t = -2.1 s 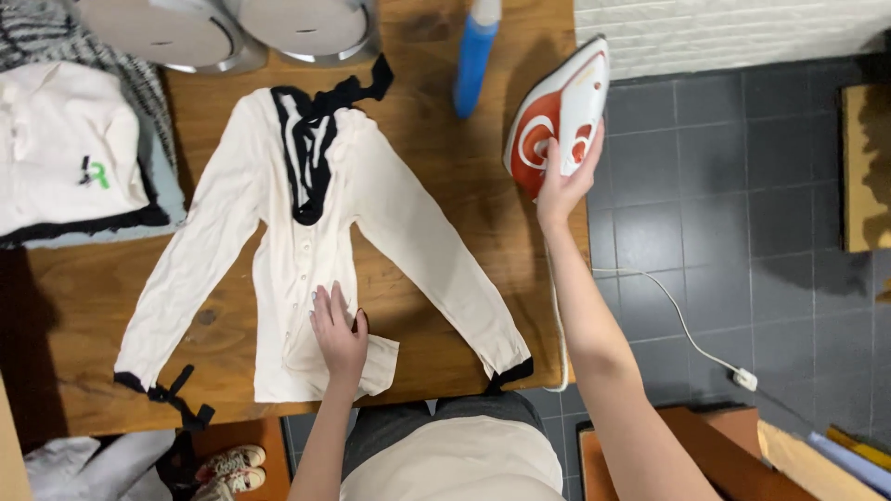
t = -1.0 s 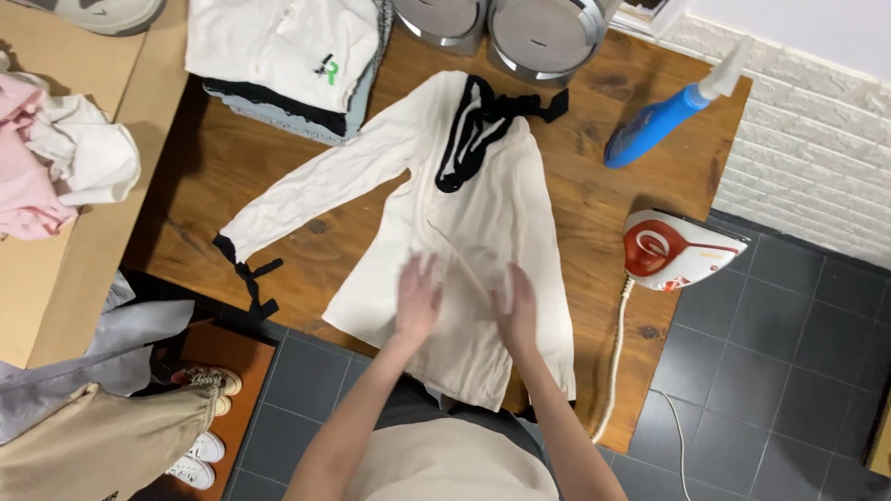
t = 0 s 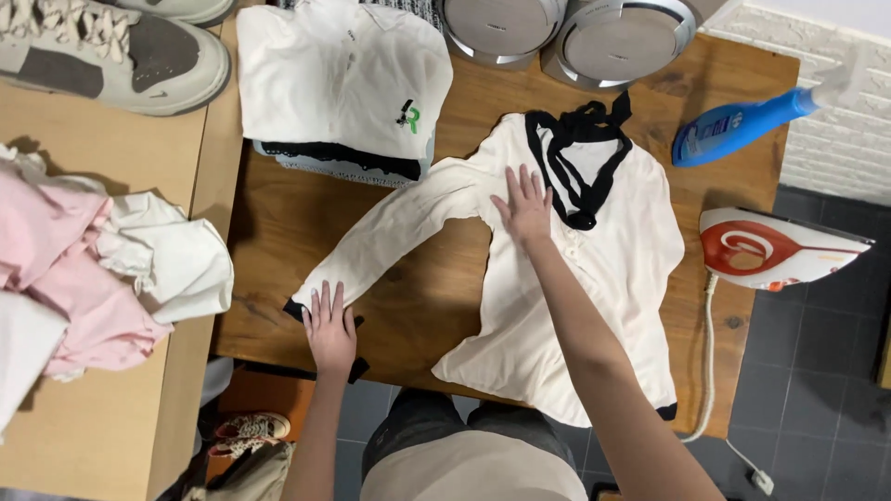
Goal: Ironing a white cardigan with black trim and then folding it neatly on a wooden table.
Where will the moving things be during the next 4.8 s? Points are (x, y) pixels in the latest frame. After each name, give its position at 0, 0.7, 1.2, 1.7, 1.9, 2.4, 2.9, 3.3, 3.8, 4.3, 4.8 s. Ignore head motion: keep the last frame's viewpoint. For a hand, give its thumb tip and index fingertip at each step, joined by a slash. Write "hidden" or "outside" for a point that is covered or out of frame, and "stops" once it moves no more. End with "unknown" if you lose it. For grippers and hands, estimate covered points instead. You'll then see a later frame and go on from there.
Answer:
red and white iron: (773, 250) (773, 250) (773, 250) (773, 250) (773, 250) (773, 250) (769, 248) (771, 268) (447, 334) (392, 290) (388, 291)
white cardigan with black trim: (585, 271) (586, 289) (587, 287) (590, 285) (590, 285) (590, 285) (590, 285) (589, 296) (572, 274) stops
left hand: (349, 308)/(342, 283) (402, 308)/(395, 279) (399, 329)/(359, 296) (444, 276)/(453, 250) (488, 242)/(484, 210) (495, 279)/(477, 249) (452, 350)/(441, 327) (375, 369)/(361, 355) (352, 349)/(335, 333) (336, 357)/(318, 339) (343, 355)/(318, 336)
right hand: (490, 198)/(507, 167) (499, 271)/(503, 240) (499, 211)/(517, 168) (487, 266)/(495, 236) (494, 280)/(501, 248) (693, 297)/(727, 300) (754, 260)/(769, 258) (775, 291)/(784, 283) (453, 372)/(464, 323) (391, 322)/(406, 296) (384, 319)/(400, 299)

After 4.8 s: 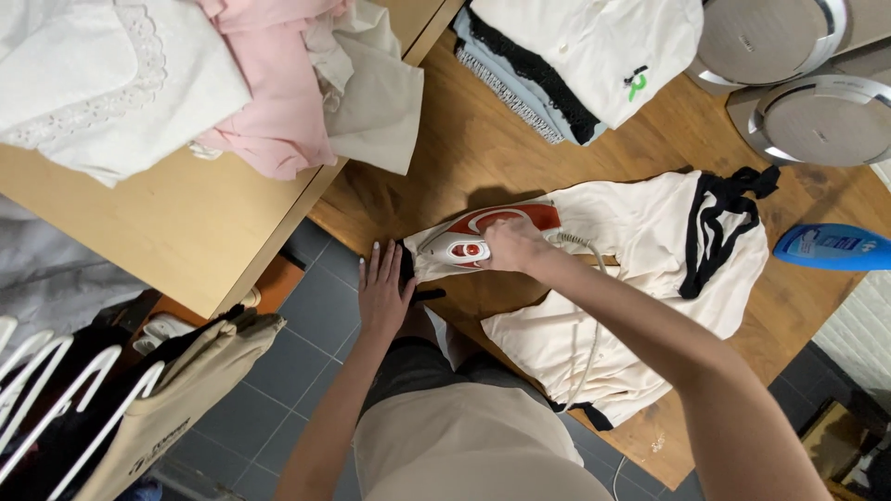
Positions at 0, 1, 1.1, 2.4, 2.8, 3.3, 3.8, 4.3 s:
red and white iron: (487, 237) (488, 241) (489, 238) (531, 230) (490, 236) (561, 229) (570, 230) (595, 228)
left hand: (417, 274)/(400, 245) (416, 278)/(398, 245) (416, 278)/(399, 246) (422, 276)/(399, 244) (428, 279)/(409, 241) (431, 279)/(410, 240) (478, 266)/(471, 230) (488, 268)/(481, 228)
right hand: (478, 261)/(498, 250) (479, 263)/(495, 250) (480, 256)/(498, 243) (517, 252)/(538, 239) (479, 260)/(494, 247) (542, 249)/(565, 239) (557, 256)/(575, 245) (578, 253)/(587, 240)

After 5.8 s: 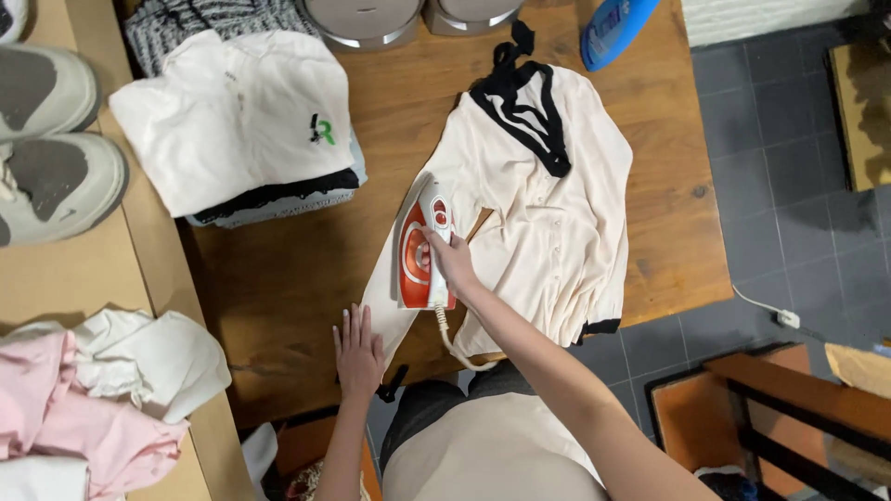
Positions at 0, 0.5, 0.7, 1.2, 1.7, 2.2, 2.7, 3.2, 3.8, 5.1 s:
red and white iron: (429, 253) (441, 218) (446, 191) (445, 191) (452, 183) (432, 235) (428, 217) (390, 305) (398, 293) (403, 317)
left hand: (379, 333)/(367, 306) (378, 338)/(363, 310) (379, 338)/(363, 309) (379, 337)/(364, 308) (380, 337)/(364, 309) (380, 337)/(365, 309) (373, 373)/(345, 355) (369, 384)/(342, 372) (352, 392)/(346, 389) (346, 380)/(331, 376)
right hand: (421, 229)/(425, 241) (440, 187)/(434, 204) (443, 162)/(440, 174) (439, 165)/(433, 179) (445, 157)/(444, 166) (422, 206)/(421, 214) (425, 186)/(433, 203) (382, 274)/(395, 284) (389, 260)/(401, 271) (395, 287)/(406, 301)

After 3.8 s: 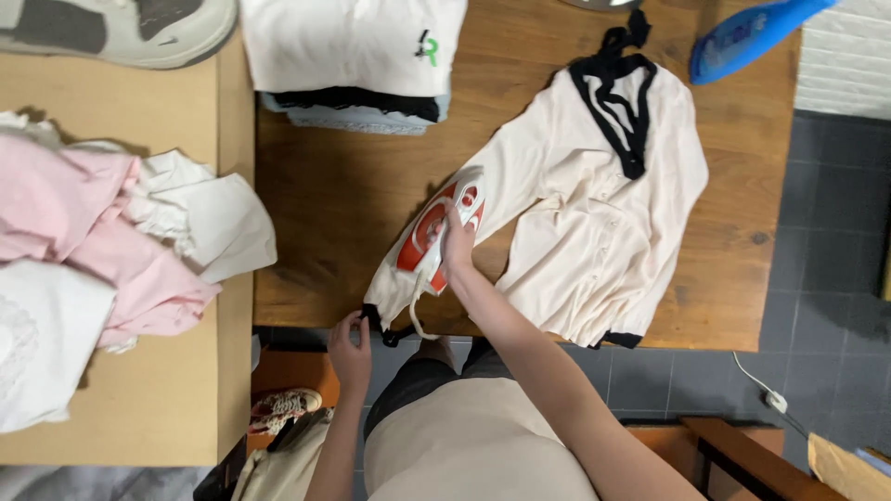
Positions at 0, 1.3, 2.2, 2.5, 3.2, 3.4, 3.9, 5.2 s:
red and white iron: (444, 234) (450, 254) (861, 257) (887, 172) (835, 140) (812, 166) (801, 178) (801, 178)
white cardigan with black trim: (610, 218) (610, 218) (618, 216) (617, 219) (612, 215) (601, 218) (613, 221) (590, 190)
left hand: (366, 318)/(360, 314) (365, 304)/(352, 295) (584, 275)/(582, 244) (583, 275)/(576, 239) (569, 266)/(567, 265) (554, 282)/(550, 284) (503, 256)/(496, 228) (528, 102)/(508, 67)
right hand: (445, 199)/(450, 216) (450, 224)/(454, 242) (816, 277)/(829, 277) (842, 198)/(849, 190) (791, 160)/(807, 164) (770, 177)/(781, 190) (654, 287)/(681, 282) (642, 117)/(670, 89)

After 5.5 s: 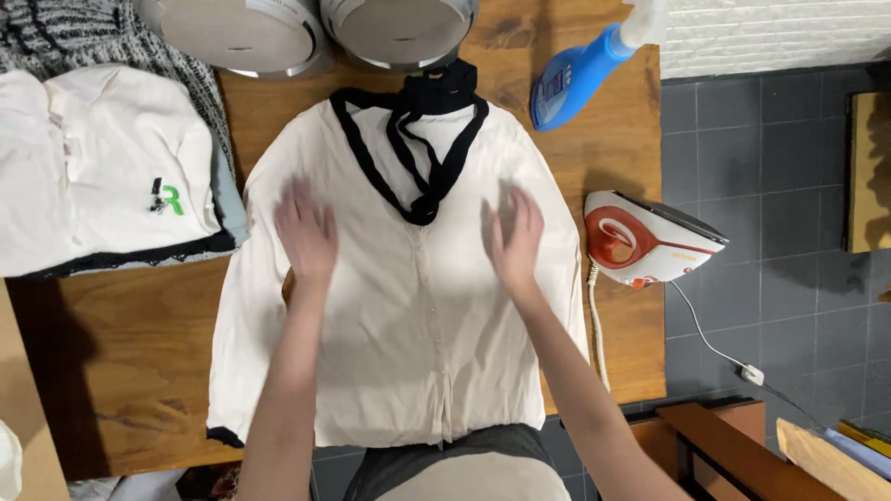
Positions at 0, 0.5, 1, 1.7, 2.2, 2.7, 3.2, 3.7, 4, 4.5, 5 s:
white cardigan with black trim: (425, 271) (426, 272) (424, 276) (427, 273) (427, 280) (422, 280) (422, 282) (421, 281) (417, 285) (422, 302) (421, 300)
left hand: (329, 209)/(307, 183) (336, 400)/(324, 397) (383, 286)/(376, 272) (397, 200)/(395, 200) (427, 196)/(417, 181) (366, 204)/(344, 184) (379, 243)/(388, 215) (370, 203)/(370, 200) (353, 300)/(346, 279) (348, 396)/(349, 374) (408, 363)/(413, 351)
right hand: (489, 215)/(512, 189) (530, 377)/(533, 362) (433, 196)/(445, 177) (466, 183)/(460, 173) (482, 235)/(473, 220) (504, 283)/(512, 259) (476, 368)/(488, 329) (459, 364)/(471, 339) (476, 355)/(478, 348) (502, 403)/(506, 371) (507, 427)/(506, 421)

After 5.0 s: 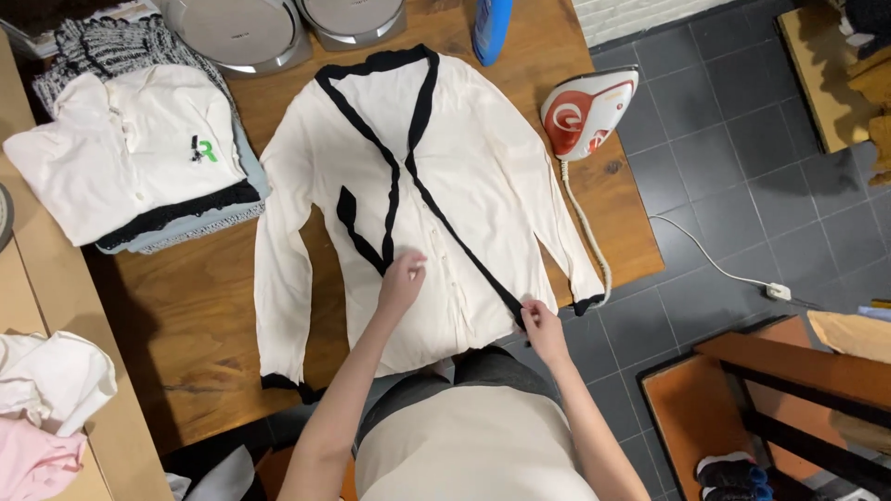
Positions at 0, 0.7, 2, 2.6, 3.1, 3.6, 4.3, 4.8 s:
white cardigan with black trim: (422, 216) (420, 223) (422, 194) (430, 207) (425, 204) (424, 211) stops
left hand: (422, 268)/(424, 259) (417, 175)/(405, 177) (419, 120)/(406, 115) (424, 166)/(422, 181) (421, 158)/(413, 162) (413, 159)/(406, 160) (417, 158)/(402, 160) (438, 173)/(401, 159)
right hand: (523, 309)/(522, 308) (456, 254)/(466, 241) (480, 257)/(485, 255) (498, 246)/(498, 253) (487, 265)/(492, 271) (505, 306)/(509, 300) (548, 313)/(542, 318) (533, 328)/(535, 328)

